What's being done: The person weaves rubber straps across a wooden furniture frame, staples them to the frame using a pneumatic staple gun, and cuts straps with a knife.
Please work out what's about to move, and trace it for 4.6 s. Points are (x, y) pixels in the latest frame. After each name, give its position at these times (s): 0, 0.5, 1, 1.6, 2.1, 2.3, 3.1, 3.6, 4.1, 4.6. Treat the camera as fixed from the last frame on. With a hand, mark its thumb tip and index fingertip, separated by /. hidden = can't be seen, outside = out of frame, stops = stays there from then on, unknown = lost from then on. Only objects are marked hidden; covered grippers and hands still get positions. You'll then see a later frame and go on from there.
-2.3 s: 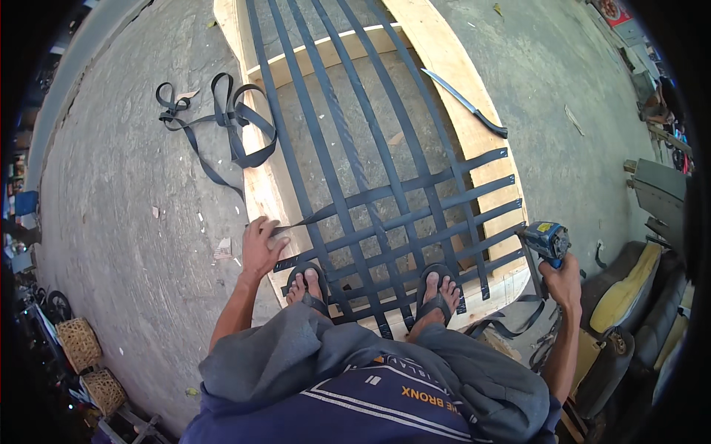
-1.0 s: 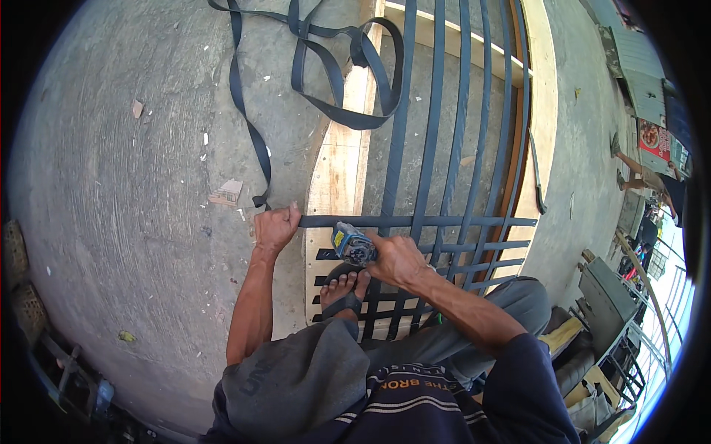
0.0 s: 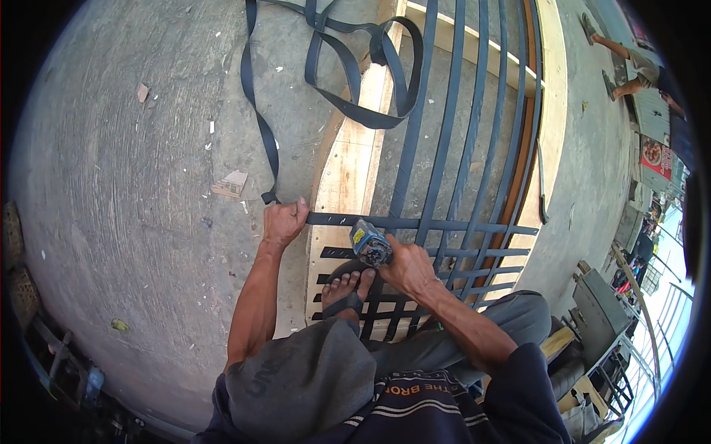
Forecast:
blue pneumatic staple gun: (371, 244) (365, 252) (492, 274) (488, 287) stops
long knife with black handle: (542, 186) (542, 186) (542, 186) (539, 179) (410, 208) (349, 235) (335, 229) (350, 242) (455, 237) (530, 263)
long black rubber strap: (311, 64) (312, 59) (353, 45) (353, 45) (333, 40) (330, 38) (320, 38) (329, 39) (343, 40) (337, 30)
left hand: (303, 195)/(296, 210) (302, 194)/(295, 208) (382, 204)/(384, 177) (395, 205)/(399, 180) (296, 211)/(287, 211) (299, 211)/(292, 210) (300, 219)/(294, 219) (300, 224)/(295, 228) (250, 205)/(246, 209) (386, 166)/(387, 169)
right hand: (380, 263)/(384, 238) (375, 262)/(379, 236) (469, 279)/(493, 269) (536, 211)/(547, 198) (426, 237)/(424, 230) (365, 258)/(364, 259) (358, 250)/(361, 248) (367, 263)/(371, 256) (461, 260)/(469, 252) (521, 264)/(529, 263)

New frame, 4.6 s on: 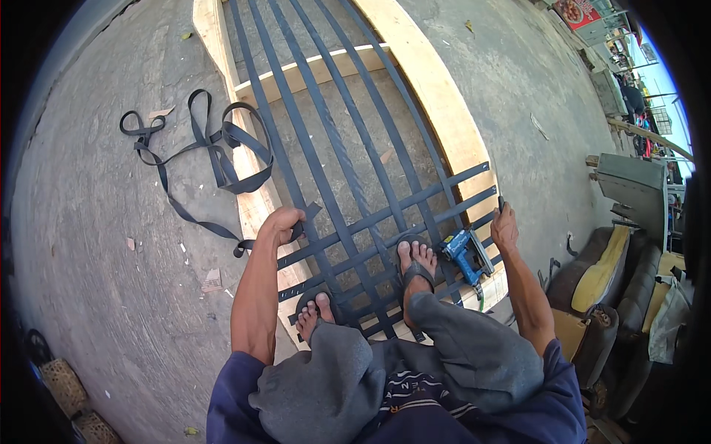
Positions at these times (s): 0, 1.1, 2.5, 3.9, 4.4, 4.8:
long black rubber strap: (211, 144) (225, 181) (229, 160) (240, 169) (199, 229) (205, 225)
left hand: (302, 212)/(307, 213) (263, 239)/(262, 232) (126, 255)/(123, 256) (303, 26)/(297, 39) (334, 199)/(332, 202) (335, 199)/(342, 196)
right hand: (494, 205)/(503, 198) (417, 156)/(424, 160) (522, 151)/(519, 143) (396, 118)/(381, 98) (348, 178)/(343, 185) (350, 190)/(346, 182)

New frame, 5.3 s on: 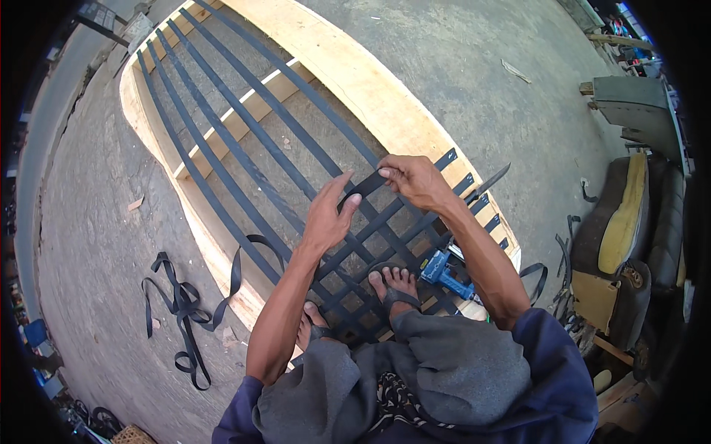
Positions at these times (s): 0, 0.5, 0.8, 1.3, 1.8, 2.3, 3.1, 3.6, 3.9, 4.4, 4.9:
blue pneumatic staple gun: (447, 274) (447, 274) (447, 274) (447, 274) (481, 231) (452, 133) (453, 136) (432, 196) (377, 208) (222, 289) (249, 305)
long black rubber strap: (197, 311) (195, 300) (207, 283) (202, 297) (201, 296) (195, 297) (191, 297) (182, 315) (179, 323) (174, 316) (175, 314)
left hand: (341, 191)/(336, 187) (349, 203)/(356, 203) (352, 188)/(351, 177) (399, 163)/(408, 145) (409, 164)/(415, 149) (407, 164)/(414, 146) (320, 210)/(319, 188) (240, 275)/(236, 276) (235, 306)/(241, 316) (233, 299)/(245, 308) (242, 297)/(255, 306)
right hand: (380, 167)/(379, 167) (367, 188)/(368, 202) (451, 125)/(451, 130) (449, 210)/(453, 202) (479, 247)/(481, 244) (445, 139)/(451, 146) (447, 145)/(453, 154) (437, 198)/(439, 203) (404, 206)/(409, 209) (257, 282)/(265, 270) (294, 299)/(280, 282)

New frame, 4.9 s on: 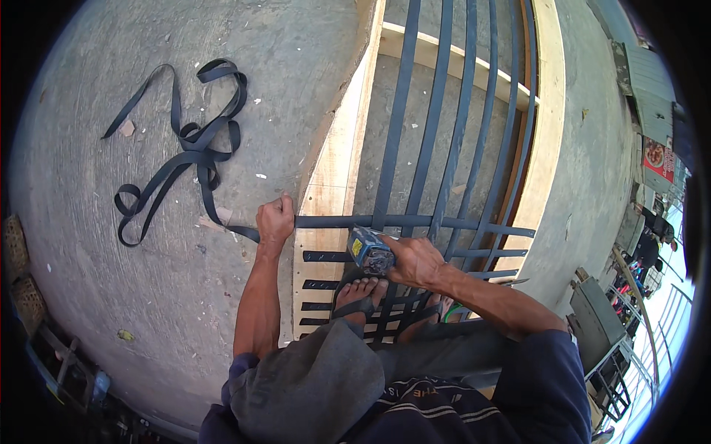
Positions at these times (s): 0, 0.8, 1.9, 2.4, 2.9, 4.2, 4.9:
blue pneumatic staple gun: (371, 251) (340, 245) (464, 333) (452, 330) (457, 329) hidden hidden
long knife with black handle: (509, 282) (509, 282) (509, 282) (509, 282) (509, 282) (345, 239) (387, 267)
long black rubber strap: (202, 155) (198, 157) (277, 183) (251, 186) (254, 175) (238, 188) (226, 176)
left hand: (286, 189)/(286, 206) (288, 188)/(289, 204) (312, 210)/(302, 209) (288, 204)/(282, 201) (269, 204)/(257, 184) (292, 222)/(286, 225) (244, 273)/(244, 273)
right hand: (389, 263)/(380, 232) (360, 258)/(361, 235) (422, 282)/(430, 276) (419, 272)/(422, 268) (424, 270)/(429, 270) (362, 249)/(359, 231) (384, 258)/(386, 238)

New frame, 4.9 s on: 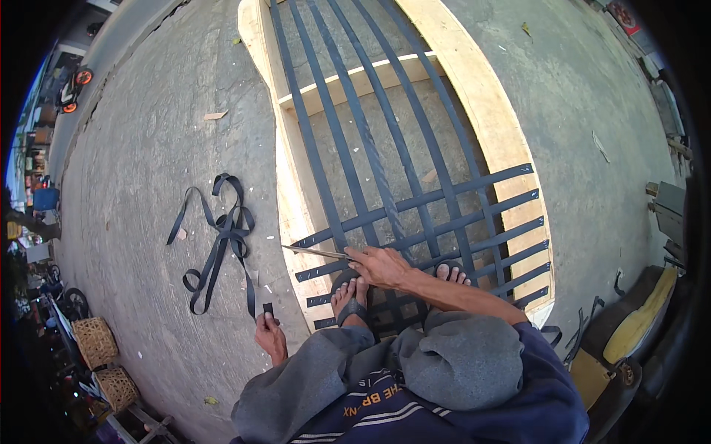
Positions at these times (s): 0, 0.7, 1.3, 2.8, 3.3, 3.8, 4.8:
long knife with black handle: (328, 254) (548, 236) (551, 229) stops
long black rubber strap: (228, 233) (238, 223) (244, 218) (256, 210) (263, 208) (332, 201) (362, 193)
left hand: (268, 307)/(271, 309) (360, 204)/(367, 201) (357, 210)/(360, 200) (396, 178)/(389, 181) (395, 165)/(385, 157) (482, 135)/(479, 126) (497, 159)/(507, 141)
right hand: (359, 260)/(356, 244) (525, 254)/(536, 241) (376, 199)/(379, 195) (427, 176)/(420, 170) (471, 162)/(472, 162) (487, 149)/(483, 147) (514, 144)/(518, 140)

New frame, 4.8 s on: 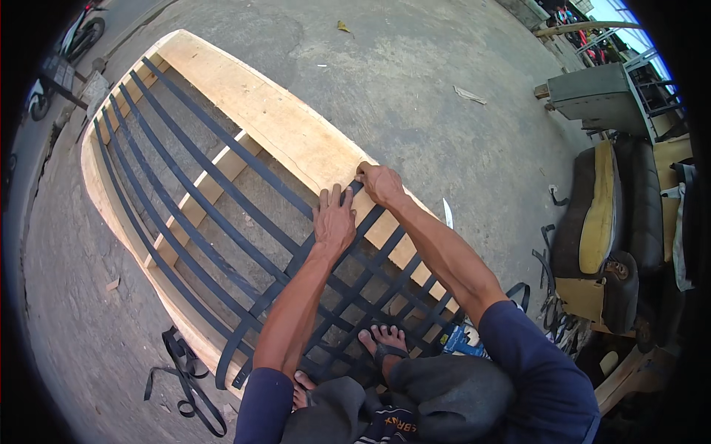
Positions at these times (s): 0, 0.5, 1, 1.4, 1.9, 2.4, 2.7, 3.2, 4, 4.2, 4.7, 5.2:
blue pneumatic staple gun: (463, 341) (458, 338) (425, 230) (378, 173) (382, 179) (379, 179) (391, 241) (253, 304) (272, 343) (274, 342) (270, 346) (259, 347)
long black rubber strap: (247, 322) (248, 319) (246, 317) (243, 318) (240, 326) (234, 339) (191, 365) (178, 369) (185, 370) stops
left hand: (347, 205)/(348, 180) (333, 214)/(339, 188) (336, 210)/(340, 187) (336, 215)/(343, 188) (337, 216)/(341, 189) (260, 293)/(246, 276) (211, 365)/(209, 365) (198, 357)/(206, 363) (209, 358)/(220, 366) stops
right hand: (359, 174)/(362, 165) (364, 342)/(361, 329) (425, 247)/(427, 251) (378, 182)/(387, 188) (382, 188)/(390, 194) (382, 187)/(388, 197) (389, 255)/(393, 262) (250, 334)/(265, 330) (251, 358)/(239, 342) (253, 357)/(240, 340) (251, 362)/(236, 345) (239, 363)/(228, 347)

